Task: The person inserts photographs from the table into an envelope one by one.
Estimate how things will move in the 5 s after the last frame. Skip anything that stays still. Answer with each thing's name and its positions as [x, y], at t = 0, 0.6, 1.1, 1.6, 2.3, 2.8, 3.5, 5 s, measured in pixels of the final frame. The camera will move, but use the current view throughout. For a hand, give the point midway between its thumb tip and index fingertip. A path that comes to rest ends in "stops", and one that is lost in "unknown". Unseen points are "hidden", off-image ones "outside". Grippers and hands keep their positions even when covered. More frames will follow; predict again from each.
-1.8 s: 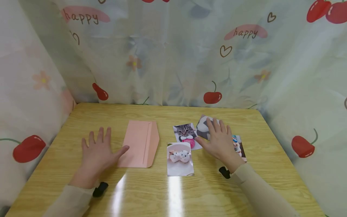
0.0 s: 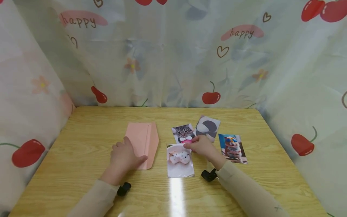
pink envelope: [140, 145] [139, 145] [141, 139] [142, 138] [147, 137] [148, 136] [149, 132] [152, 134]
photo of white hamsters: [180, 161] [180, 161] [182, 158] [185, 143] [183, 124] [173, 126] [166, 133] [164, 137]
left hand: [137, 147] [133, 151] [133, 147] [133, 145] [139, 145] [140, 144] [144, 142] [146, 144]
right hand: [187, 143] [188, 144] [189, 141] [197, 132] [197, 119] [187, 121] [177, 124] [172, 125]

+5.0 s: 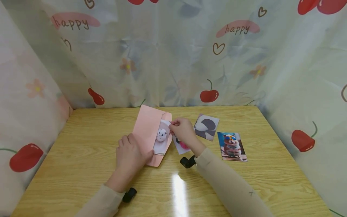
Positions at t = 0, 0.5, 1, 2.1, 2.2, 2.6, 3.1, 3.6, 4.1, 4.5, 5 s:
pink envelope: [150, 135] [151, 136] [151, 136] [143, 139] stops
photo of white hamsters: [162, 137] [161, 136] [160, 139] [151, 137] stops
tabby cat photo: [181, 145] [181, 145] [181, 145] [181, 145] [181, 145] [181, 145] [179, 140] [177, 139] [179, 139] [181, 139] [180, 128]
left hand: [144, 145] [146, 145] [146, 146] [137, 147] stops
right hand: [170, 125] [167, 123] [162, 123] [183, 121] [183, 121] [186, 124] [186, 126] [186, 127] [186, 127] [189, 125] [193, 114]

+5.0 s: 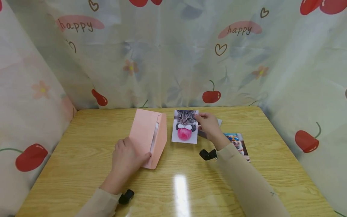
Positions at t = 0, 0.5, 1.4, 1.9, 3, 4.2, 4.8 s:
pink envelope: [147, 138] [148, 138] [149, 137] [149, 136] [149, 134] [151, 135] [154, 135]
tabby cat photo: [185, 127] [184, 116] [177, 115] [170, 121] [164, 132] [163, 136] [162, 138]
left hand: [141, 147] [142, 147] [144, 146] [144, 145] [145, 143] [146, 145] [150, 145]
right hand: [195, 115] [197, 110] [190, 110] [182, 114] [174, 122] [170, 125] [165, 125]

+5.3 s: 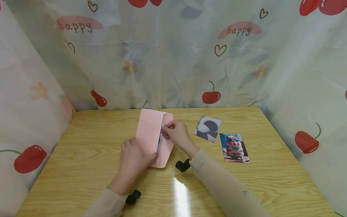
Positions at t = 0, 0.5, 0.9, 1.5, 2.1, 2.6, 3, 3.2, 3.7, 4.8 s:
gray and white photo: [208, 128] [208, 128] [208, 128] [208, 128] [201, 123] [200, 124] [199, 125] [200, 125] [193, 116] [174, 106]
left hand: [148, 147] [142, 148] stops
right hand: [163, 127] [176, 121] [196, 118] [217, 116] [217, 120] [217, 123] [215, 124] [215, 123] [210, 117] [192, 112]

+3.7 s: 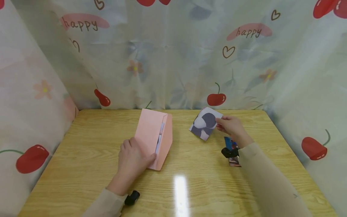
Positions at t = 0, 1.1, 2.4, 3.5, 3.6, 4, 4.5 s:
gray and white photo: [205, 124] [189, 117] [178, 123] [172, 138] stops
right hand: [216, 120] [198, 114] [188, 119] [178, 130] [177, 130] [176, 128] [175, 127]

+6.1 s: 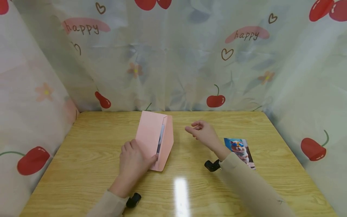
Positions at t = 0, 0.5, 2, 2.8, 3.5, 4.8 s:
photo of hamster in sunglasses: [240, 152] [240, 152] [238, 153] [221, 151] [207, 133] [199, 115]
right hand: [188, 127] [212, 129] [238, 140] [225, 138] [216, 123] [211, 109]

